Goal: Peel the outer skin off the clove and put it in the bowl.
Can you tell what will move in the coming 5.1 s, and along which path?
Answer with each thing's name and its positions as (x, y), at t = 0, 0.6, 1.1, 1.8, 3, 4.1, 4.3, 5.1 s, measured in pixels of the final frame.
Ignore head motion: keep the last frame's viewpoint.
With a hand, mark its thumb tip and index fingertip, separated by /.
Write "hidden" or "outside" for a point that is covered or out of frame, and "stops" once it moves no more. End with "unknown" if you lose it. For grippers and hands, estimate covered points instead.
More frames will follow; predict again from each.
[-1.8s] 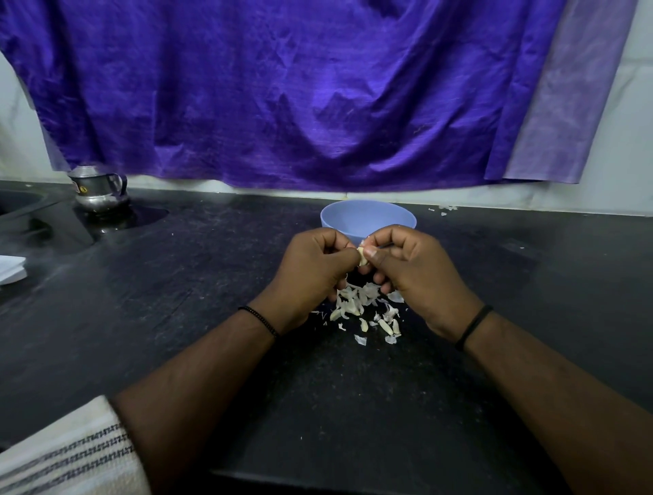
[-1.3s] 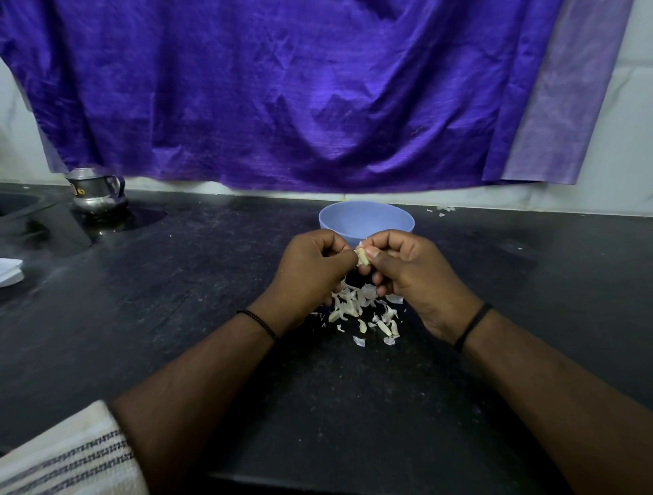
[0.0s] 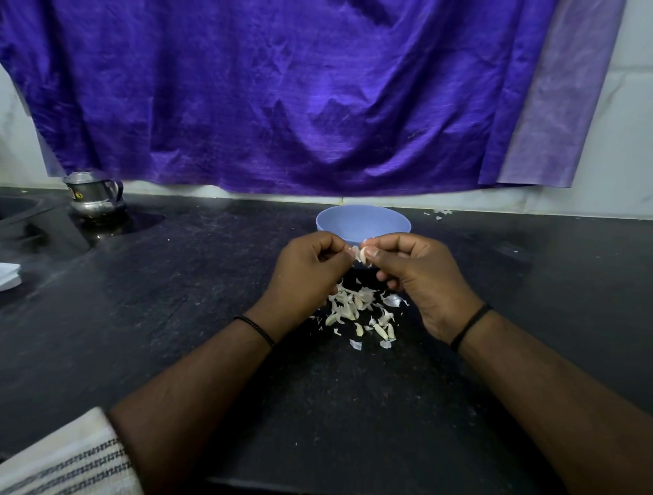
left hand: (347, 251)/(348, 261) (350, 254)/(353, 254) (352, 254)/(350, 258) (348, 261)/(344, 272) (348, 247)/(337, 261) (356, 255)/(356, 259) (357, 258)/(359, 265) (354, 266)/(352, 270)
right hand: (366, 252)/(364, 247) (366, 253)/(365, 249) (363, 256)/(362, 250) (358, 261)/(358, 257) (364, 252)/(363, 242) (365, 251)/(370, 253) (365, 255)/(370, 257) (361, 262)/(365, 261)

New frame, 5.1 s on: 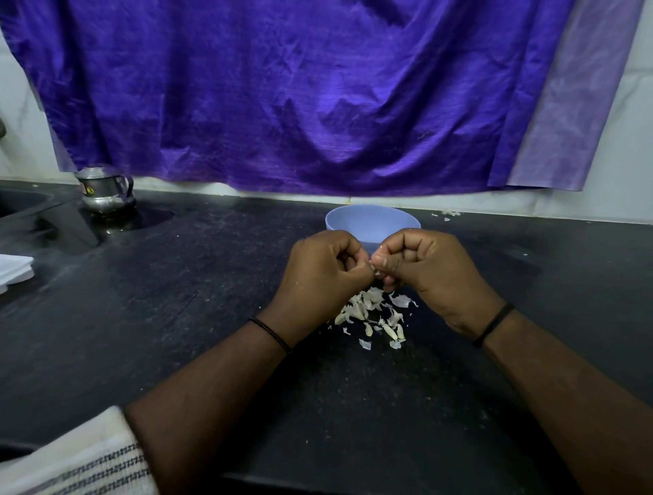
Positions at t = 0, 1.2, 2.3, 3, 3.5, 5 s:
small garlic clove: (372, 265) (389, 249) hidden hidden hidden hidden
slender garlic clove: hidden hidden hidden (373, 296) (371, 287) (367, 265)
left hand: (365, 265)/(362, 270) (355, 275)/(352, 282) (341, 268)/(346, 267) (348, 257)/(322, 273) (352, 257)/(347, 263) (355, 262)/(357, 280)
right hand: (372, 262)/(376, 261) (388, 257)/(382, 248) (404, 231)/(402, 231) (369, 288)/(371, 285) (373, 286)/(371, 283) (373, 258)/(372, 269)

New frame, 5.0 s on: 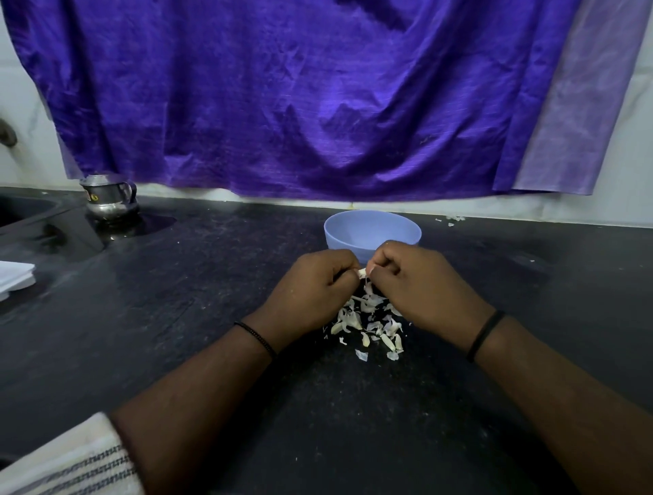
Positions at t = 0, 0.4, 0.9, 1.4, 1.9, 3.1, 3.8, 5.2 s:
slender garlic clove: (363, 272) (366, 279) (357, 266) (369, 252) (372, 279) (366, 270) (369, 259) hidden
left hand: (352, 269)/(353, 288) (359, 274)/(352, 292) (348, 268)/(344, 287) (357, 276)/(348, 290) (356, 271)/(337, 284) (362, 274)/(360, 273) (363, 263)/(356, 279) (361, 271)/(354, 289)
right hand: (370, 265)/(369, 277) (366, 260)/(378, 295) (359, 252)/(365, 280) (369, 252)/(368, 261) (370, 290)/(369, 280) (368, 272)/(369, 268) (373, 257)/(374, 258) (364, 255)/(378, 292)

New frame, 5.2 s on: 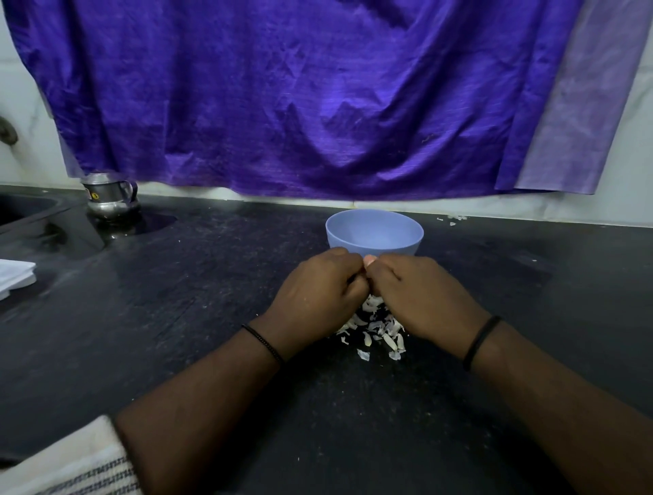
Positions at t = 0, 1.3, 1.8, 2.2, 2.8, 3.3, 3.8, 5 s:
slender garlic clove: hidden (357, 259) (369, 246) (369, 251) (369, 249) (366, 258) (365, 255) (378, 245)
left hand: (364, 271)/(356, 288) (346, 261)/(353, 279) (349, 262)/(358, 280) (351, 256)/(351, 270) (354, 247)/(361, 250) (354, 255)/(359, 262) (355, 254)/(359, 263) (342, 249)/(347, 255)
right hand: (367, 254)/(380, 292) (357, 249)/(367, 275) (371, 244)/(365, 259) (369, 253)/(359, 248) (370, 255)/(369, 246) (369, 262)/(365, 252) (370, 256)/(358, 258) (386, 239)/(368, 246)

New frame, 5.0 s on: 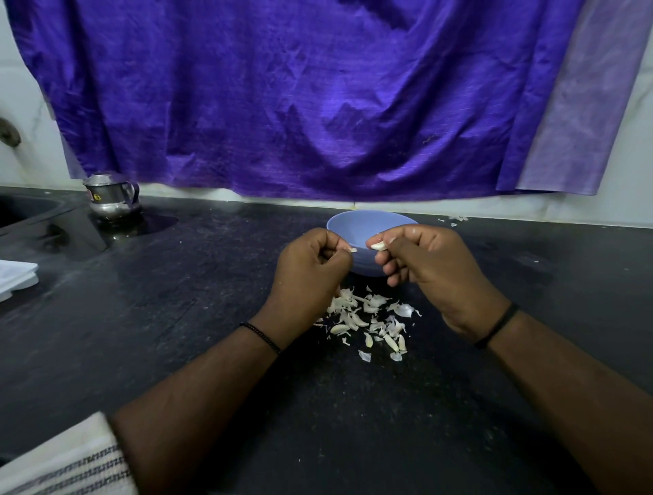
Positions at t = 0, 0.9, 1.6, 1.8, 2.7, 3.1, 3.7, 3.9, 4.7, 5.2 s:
slender garlic clove: (379, 246) (371, 256) (368, 264) (369, 265) (368, 260) (372, 264) (367, 265) (364, 259) (368, 263) (366, 269)
left hand: (343, 249)/(348, 256) (373, 264)/(364, 269) (369, 271)/(368, 273) (370, 271)/(368, 272) (363, 266)/(368, 270) (369, 269)/(368, 249) (358, 258)/(361, 262) (354, 253)/(356, 255) (361, 259)/(361, 261) (363, 268)/(365, 268)
right hand: (387, 239)/(369, 247) (379, 251)/(368, 253) (371, 261)/(372, 268) (371, 262)/(371, 267) (375, 256)/(375, 261) (378, 261)/(378, 264) (367, 258)/(372, 267) (376, 258)/(372, 263) (371, 261)/(374, 267) (371, 271)/(372, 275)

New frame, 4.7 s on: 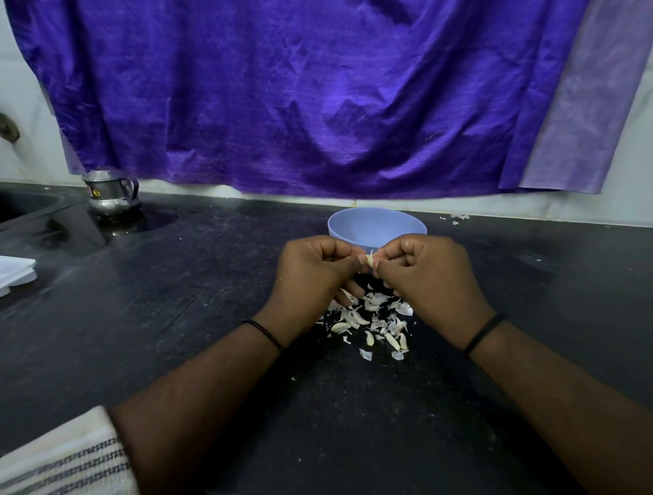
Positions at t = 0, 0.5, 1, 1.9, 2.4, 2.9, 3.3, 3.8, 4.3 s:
slender garlic clove: (369, 260) (367, 266) (364, 258) (367, 260) (373, 256) (373, 256) (363, 249) (364, 247) (369, 250)
left hand: (362, 257)/(362, 258) (365, 266)/(366, 266) (354, 253)/(357, 256) (360, 257)/(364, 255) (363, 254)/(365, 253) (362, 256)/(367, 255) (348, 246)/(355, 250) (350, 243)/(352, 253) (355, 252)/(361, 256)
right hand: (373, 258)/(376, 264) (373, 269)/(374, 273) (386, 257)/(379, 259) (367, 257)/(371, 258) (375, 253)/(376, 256) (380, 250)/(380, 257) (382, 245)/(380, 250) (364, 261)/(369, 247) (369, 255)/(373, 253)

